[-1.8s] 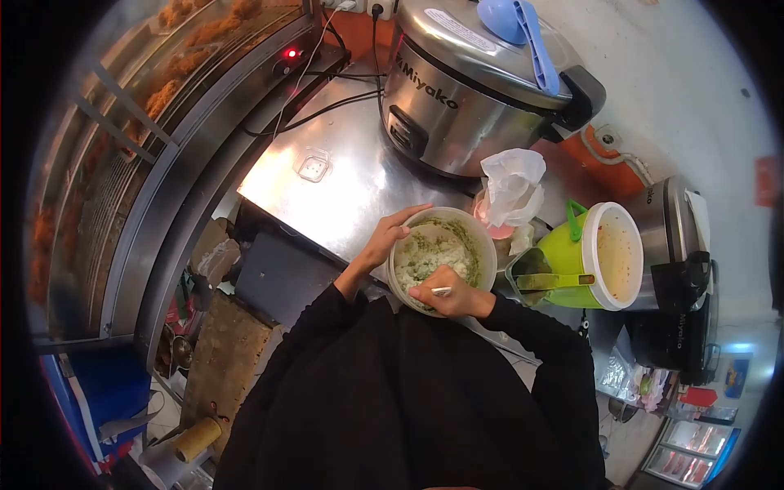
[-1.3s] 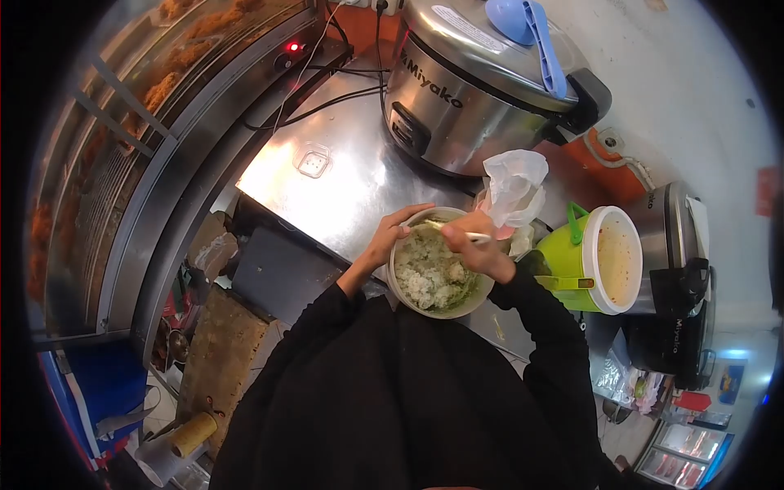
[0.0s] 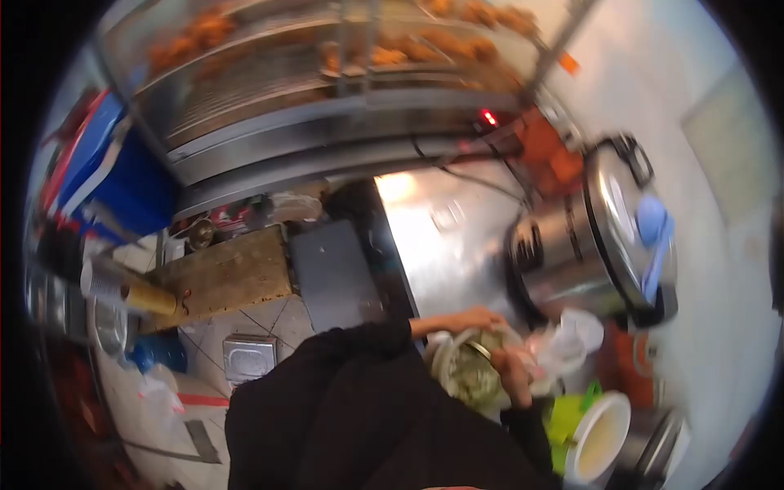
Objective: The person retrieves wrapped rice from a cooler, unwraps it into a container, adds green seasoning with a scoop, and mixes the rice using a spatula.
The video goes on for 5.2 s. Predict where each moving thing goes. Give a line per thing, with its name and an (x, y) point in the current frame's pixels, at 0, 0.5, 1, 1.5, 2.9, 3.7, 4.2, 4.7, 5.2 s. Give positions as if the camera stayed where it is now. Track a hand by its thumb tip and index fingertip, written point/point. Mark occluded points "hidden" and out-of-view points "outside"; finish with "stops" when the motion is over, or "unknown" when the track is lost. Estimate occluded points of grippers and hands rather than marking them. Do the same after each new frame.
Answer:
round translucent container of rice: (480, 370) (482, 368) (483, 369) (472, 361) (504, 349) (509, 347) (514, 348) (511, 346) (503, 354)
white rice spatula: (485, 352) (459, 383) (453, 354) (472, 316) (473, 336) (473, 336) (473, 336) (473, 336) (504, 362)
long yellow-green scoop: (545, 429) (545, 429) (545, 429) (545, 429) (542, 453) (544, 406) (553, 422) (552, 429) (552, 429)
left hand: (492, 330)/(504, 329) (493, 329)/(502, 331) (491, 326)/(499, 327) (482, 313)/(496, 297) (478, 321)/(477, 320) (480, 328)/(481, 322) (487, 330)/(500, 303) (483, 331)/(490, 299) (479, 335)/(508, 309)
right hand: (504, 346)/(504, 367) (479, 367)/(486, 392) (487, 355)/(482, 369) (540, 371)/(539, 356) (553, 477)/(550, 469) (559, 442)/(555, 434) (570, 463)/(565, 454) (557, 450)/(564, 472) (522, 385)/(526, 380)

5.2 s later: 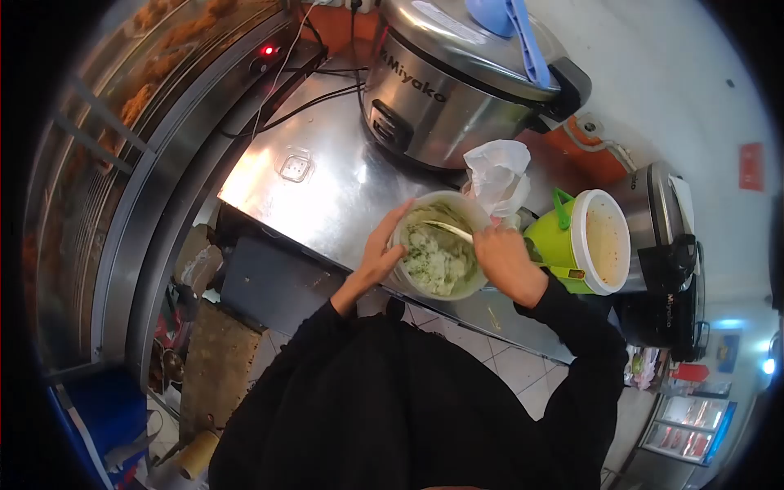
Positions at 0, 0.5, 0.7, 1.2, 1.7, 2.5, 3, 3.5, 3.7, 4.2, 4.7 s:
round translucent container of rice: (441, 246) (428, 275) (443, 297) (443, 297) (444, 290) (448, 281) (456, 283) (458, 283) (462, 286) (454, 278) (455, 277)
white rice spatula: (459, 233) (423, 250) (437, 272) (451, 311) (452, 261) (479, 240) (483, 302) (495, 303) (475, 274) (466, 285) (465, 276)
left hand: (402, 249)/(408, 202) (413, 233)/(446, 219) (427, 257)/(457, 244) (430, 258)/(463, 243) (426, 250)/(458, 235) (428, 241)/(454, 223) (437, 249)/(460, 232) (443, 239)/(462, 229) (446, 235)/(460, 229) (430, 231)/(444, 224) (429, 232)/(443, 226)
right hand: (485, 256)/(485, 249) (443, 251)/(444, 248) (455, 271)/(459, 268) (471, 306)/(463, 300) (472, 271)/(464, 259) (486, 260)/(494, 255) (468, 303)/(477, 309) (499, 293)/(489, 315) (471, 283)/(476, 282) (470, 296)/(470, 284) (483, 291)/(475, 272)

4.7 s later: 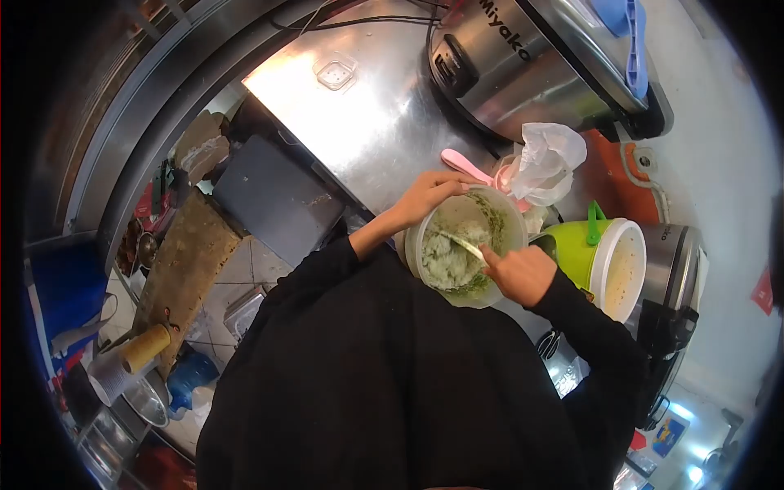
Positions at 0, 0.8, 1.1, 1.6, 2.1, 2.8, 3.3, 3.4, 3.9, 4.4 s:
round translucent container of rice: (468, 246) (475, 256) (478, 257) (475, 252) (472, 257) (473, 255) (470, 256) (466, 255) (444, 270) (448, 270)
white rice spatula: (470, 249) (482, 292) (483, 298) (468, 248) (475, 254) (503, 242) (481, 273) (496, 251) (433, 255) (453, 290)
left hand: (460, 187)/(476, 187) (478, 211)/(489, 200) (486, 209)/(497, 199) (465, 196)/(479, 192) (463, 201)/(475, 194) (467, 204)/(482, 196) (475, 198)/(490, 196) (480, 196)/(495, 198) (485, 233)/(496, 242) (487, 235)/(498, 245)
right hand: (492, 272)/(490, 249) (482, 282)/(478, 299) (486, 286)/(468, 301) (467, 266)/(477, 262) (486, 278)/(489, 263) (518, 271)/(516, 248) (503, 293)/(500, 276) (517, 282)/(512, 263) (459, 261)/(456, 251) (483, 297)/(483, 295)

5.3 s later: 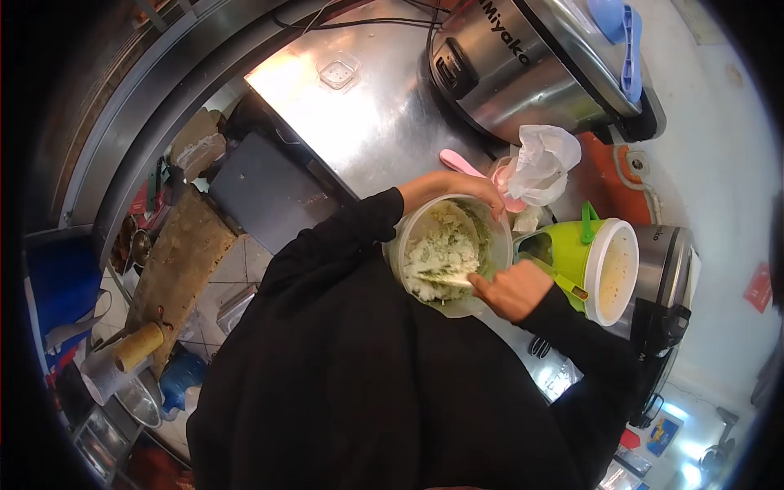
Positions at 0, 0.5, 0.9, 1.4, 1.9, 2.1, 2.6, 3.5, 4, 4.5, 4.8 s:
round translucent container of rice: (452, 255) (460, 239) (465, 228) (469, 227) (470, 225) (471, 225) (474, 224) (464, 230) stops
white rice spatula: (454, 281) (447, 237) (468, 211) (457, 254) (493, 205) (469, 206) (485, 276) (468, 200) (489, 252) (496, 210) (478, 197)
left hand: (485, 220)/(492, 225) (500, 205)/(503, 208) (510, 191)/(513, 197) (510, 193)/(522, 199) (511, 192)/(521, 197) (513, 190)/(523, 194) (518, 192)/(529, 196) (497, 190)/(506, 190) (514, 184)/(519, 190) (502, 187)/(509, 190) (500, 188)/(509, 188)
right hand: (488, 293)/(487, 282) (471, 254)/(466, 235) (480, 231)/(485, 215) (476, 271)/(479, 259) (515, 230)/(516, 215) (487, 225)/(489, 212) (510, 291)/(508, 277) (479, 218)/(485, 207) (512, 270)/(521, 268) (518, 226)/(523, 214) (495, 214)/(502, 209)

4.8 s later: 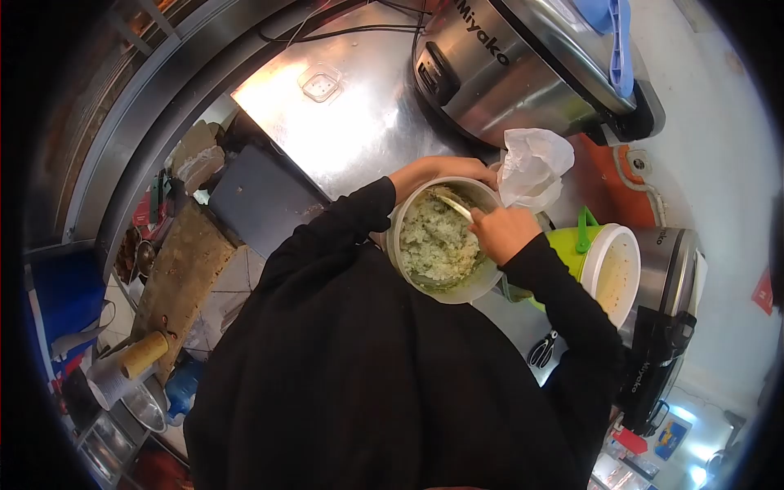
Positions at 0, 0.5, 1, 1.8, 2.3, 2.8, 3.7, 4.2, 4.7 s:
round translucent container of rice: (450, 240) (452, 241) (452, 239) (453, 239) (460, 245) (462, 248) (458, 249) (459, 249) (468, 268)
white rice spatula: (459, 208) (480, 254) (469, 212) (480, 249) (485, 254) (487, 234) (474, 242) (484, 225) (494, 264)
left hand: (484, 198)/(496, 197) (490, 198)/(498, 199) (497, 196)/(499, 206) (498, 188)/(500, 199) (495, 192)/(498, 201) (497, 202)/(506, 204) (496, 200)/(500, 202) (491, 205)/(501, 203) (521, 219)/(512, 229)
right hand: (477, 226)/(485, 221) (507, 279)/(517, 276) (486, 230)/(486, 216) (501, 268)/(506, 257) (503, 277)/(509, 264) (504, 256)/(511, 248) (491, 264)/(503, 265) (502, 251)/(507, 248) (495, 282)/(504, 285)

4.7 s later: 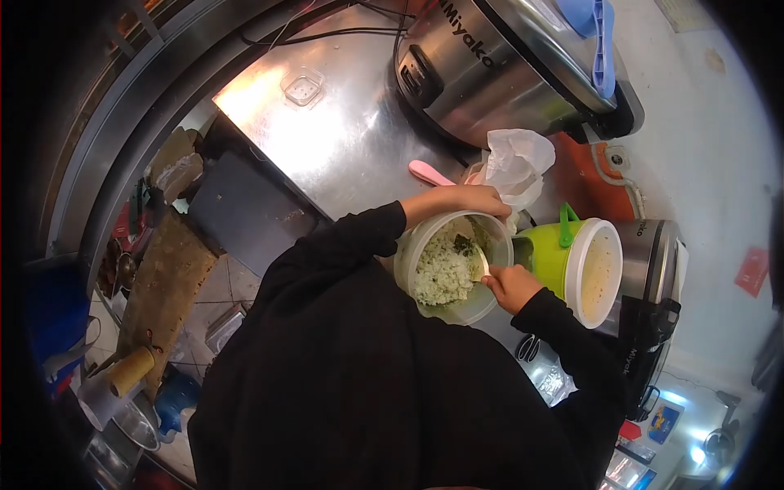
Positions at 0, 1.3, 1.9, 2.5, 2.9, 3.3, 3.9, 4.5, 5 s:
round translucent container of rice: (456, 267) (434, 248) (430, 242) (419, 231) (425, 179) (424, 172) stops
white rice spatula: (480, 262) (480, 258) (449, 239) (451, 230) (496, 197) stops
left hand: (506, 218)/(497, 228) (485, 193)/(479, 210) (431, 198)/(438, 189) (420, 179)/(427, 168) (420, 122)/(430, 116) (414, 108)/(424, 101) (463, 256)/(469, 238) (367, 317)/(370, 309) (336, 243)/(335, 235)
right hand: (483, 280)/(492, 282) (498, 284)/(487, 281) (455, 256)/(470, 257) (459, 246)/(458, 248) (491, 315)/(520, 296) (418, 352)/(421, 352) (405, 374)/(409, 376) unknown

